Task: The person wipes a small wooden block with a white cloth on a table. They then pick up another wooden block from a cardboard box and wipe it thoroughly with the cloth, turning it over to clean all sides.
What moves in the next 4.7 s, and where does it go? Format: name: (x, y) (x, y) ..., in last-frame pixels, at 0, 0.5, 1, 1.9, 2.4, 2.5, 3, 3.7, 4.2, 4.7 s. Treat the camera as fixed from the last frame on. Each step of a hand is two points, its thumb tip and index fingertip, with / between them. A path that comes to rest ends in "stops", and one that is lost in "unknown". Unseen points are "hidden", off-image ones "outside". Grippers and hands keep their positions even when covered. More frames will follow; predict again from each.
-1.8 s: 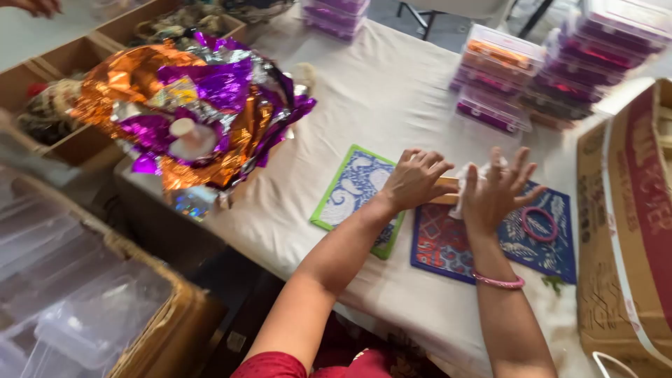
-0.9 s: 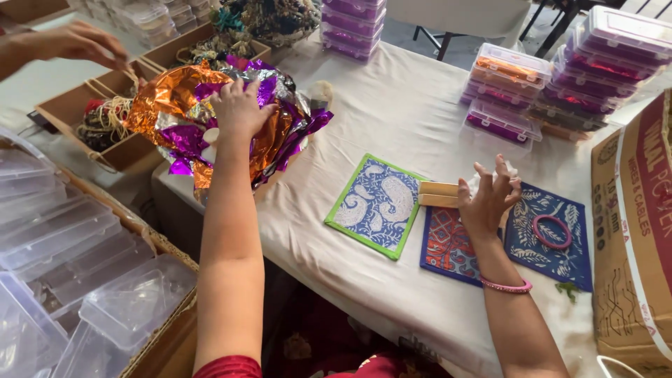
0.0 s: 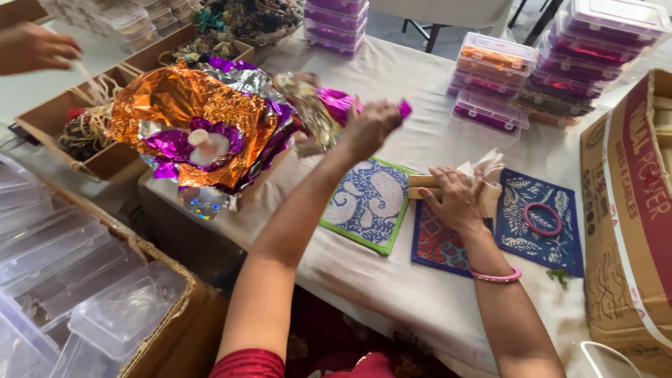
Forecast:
purple foil sheet: (341, 105) (385, 153) (385, 158) (385, 158) (385, 158) (385, 158) (385, 158) (385, 158) (385, 158) (383, 152)
silver and red foil piece: (309, 110) (323, 153) (343, 155) (291, 114) (301, 117) (301, 117) (295, 107) (288, 110) stops
left hand: (396, 120)/(398, 117) (392, 179)/(395, 169) (327, 135)/(324, 133) (307, 126)/(291, 113) (303, 127)/(296, 119) (305, 122)/(299, 112) (324, 138)/(315, 116) (312, 134)/(288, 124) (315, 137)/(292, 122) (383, 201)/(382, 172)
right hand: (419, 191)/(432, 168) (395, 208)/(405, 166) (398, 204)/(401, 177) (398, 205)/(403, 179) (400, 206)/(404, 181) (400, 205)/(404, 181) (401, 206)/(405, 181) (402, 206)/(406, 183) (402, 206)/(406, 180) (415, 208)/(420, 169)

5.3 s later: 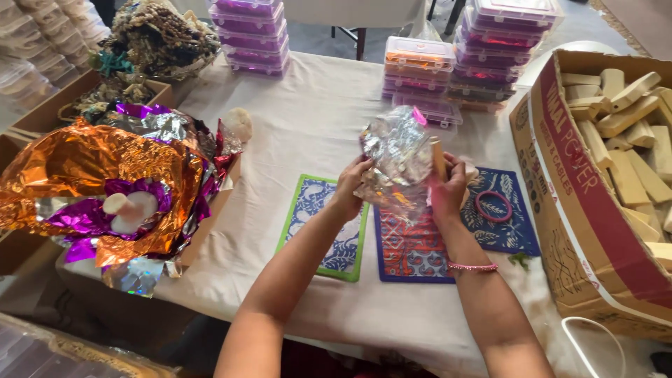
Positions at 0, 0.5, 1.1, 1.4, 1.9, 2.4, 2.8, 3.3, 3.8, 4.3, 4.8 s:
purple foil sheet: (397, 163) (364, 160) (388, 174) (383, 165) (384, 170) (385, 164) (381, 163) (381, 171) (378, 168) (374, 178) (381, 176)
pair of wooden blocks: (438, 161) (355, 195) (379, 191) (381, 188) (382, 196) (385, 201) (387, 190) hidden hidden hidden hidden
left hand: (368, 162)/(375, 155) (355, 171)/(329, 153) (361, 184)/(358, 160) (375, 219)/(358, 155) (372, 207)/(372, 185) (374, 215)/(370, 195) (373, 204)/(373, 195) (370, 188)/(366, 185) (370, 186)/(365, 183) (353, 177)/(355, 168) (386, 219)/(375, 193)
right hand: (436, 162)/(442, 155) (361, 208)/(373, 185) (378, 201)/(389, 172) (377, 201)/(390, 176) (397, 206)/(394, 184) (399, 227)/(401, 219) (401, 198)/(407, 194) (403, 184)/(407, 181) (373, 208)/(376, 193) (375, 208)/(382, 177) (393, 208)/(397, 177)

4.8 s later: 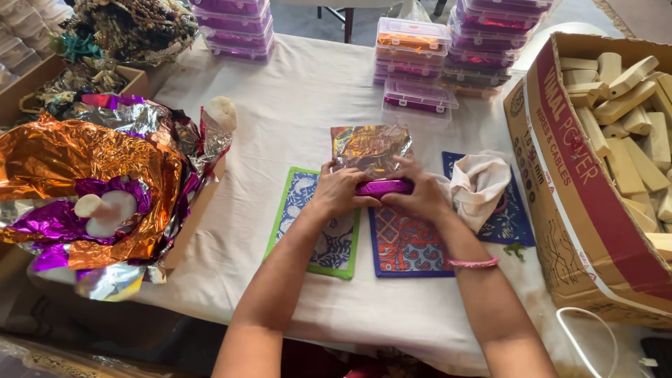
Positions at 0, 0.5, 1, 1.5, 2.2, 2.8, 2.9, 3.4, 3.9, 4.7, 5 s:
purple foil sheet: (375, 164) (375, 170) (379, 175) (380, 173) (379, 178) (377, 182) (377, 183) (385, 184) stops
left hand: (382, 207)/(370, 181) (377, 212)/(369, 182) (384, 192)/(368, 179) (374, 189)/(368, 179) (380, 182)/(371, 175) (372, 179)/(363, 164) (375, 180)/(360, 152) (372, 184)/(368, 179) stops
right hand: (387, 196)/(392, 164) (385, 203)/(383, 182) (384, 202)/(387, 182) (388, 189)/(392, 179) (388, 185)/(390, 179) (381, 191)/(386, 183) (384, 190)/(387, 184) (402, 164)/(405, 165) (406, 162)/(415, 159) (412, 169)/(412, 170) (394, 173)/(402, 155)

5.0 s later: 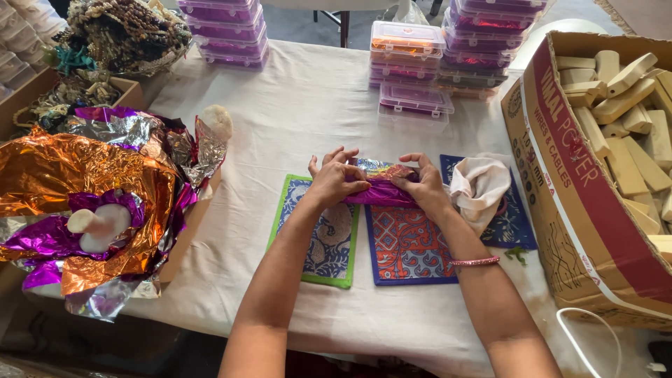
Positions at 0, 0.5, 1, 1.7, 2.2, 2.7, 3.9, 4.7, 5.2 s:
purple foil sheet: (380, 188) (372, 190) (370, 187) (366, 178) (377, 179) (374, 174) (410, 94) (404, 104) (414, 98)
clear plastic box with purple contents: (415, 102) (415, 102) (415, 102) (415, 102) (415, 102) (415, 102) (412, 88) (417, 97) (416, 99)
left hand: (371, 191)/(366, 184) (369, 191)/(366, 183) (366, 187)/(365, 179) (351, 176)/(342, 174) (370, 183)/(369, 177) (366, 179)/(367, 169) (378, 187)/(378, 163) stops
right hand: (391, 178)/(399, 160) (375, 191)/(384, 185) (377, 187)/(381, 183) (386, 193)/(385, 176) (389, 187)/(383, 171) (385, 189)/(384, 170) (424, 98)/(427, 85) (419, 100)/(416, 97) (383, 106)/(416, 79)

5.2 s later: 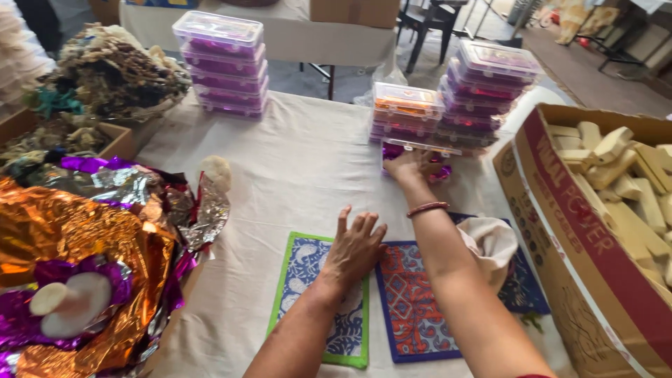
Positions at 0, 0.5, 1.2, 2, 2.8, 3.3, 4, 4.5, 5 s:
clear plastic box with purple contents: (416, 161) (416, 161) (411, 161) (403, 86) (410, 84) stops
left hand: (385, 248)/(384, 225) (384, 248)/(383, 225) (382, 244)/(377, 225) (383, 240)/(376, 227) (386, 237)/(377, 225) (357, 226)/(351, 214) (357, 226)/(343, 224) (372, 232)/(360, 229) (376, 232)/(366, 229)
right hand: (382, 164)/(413, 141) (391, 170)/(425, 141) (397, 192)/(409, 161) (412, 99)/(409, 96) (416, 96)/(411, 88) (551, 99)/(566, 75) (642, 192)/(647, 198) (586, 196)/(600, 183) (647, 191)/(646, 191)

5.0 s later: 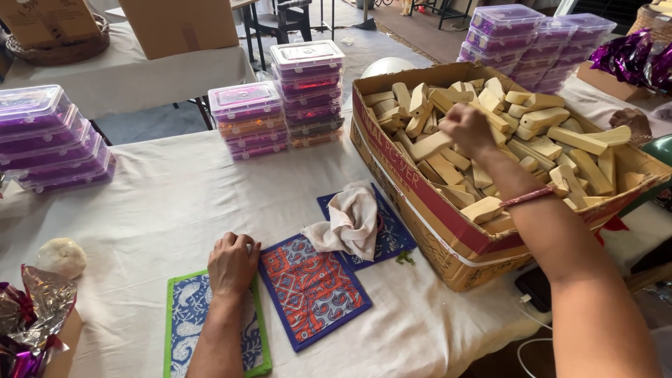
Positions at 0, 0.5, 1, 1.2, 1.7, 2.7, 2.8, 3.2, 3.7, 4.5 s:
white cloth: (349, 223) (349, 223) (349, 223) (349, 223) (335, 233) (244, 242) (238, 253) (311, 223) (235, 248) (256, 241)
small wooden block: hidden (470, 153) (342, 166) (259, 230) (271, 259) (245, 217) (248, 220) (261, 232) (255, 260) (267, 260)
small wooden block: hidden (470, 168) (310, 214) (208, 281) (228, 308) (226, 323) stops
left hand: (259, 242)/(249, 243) (261, 241)/(252, 241) (259, 231)/(253, 228) (229, 219)/(230, 212) (271, 268)/(270, 246) (227, 227)/(239, 215) (247, 233)/(264, 220) (254, 229)/(260, 216) (261, 241)/(268, 221) (267, 233)/(276, 225)
right hand: (447, 126)/(448, 126) (471, 185)/(473, 144) (342, 213)/(346, 156) (266, 266)/(256, 215) (314, 215)/(331, 204) (268, 250)/(259, 242) (249, 265)/(240, 239) (316, 206)/(327, 200) (246, 244)/(249, 214) (274, 229)/(272, 210)

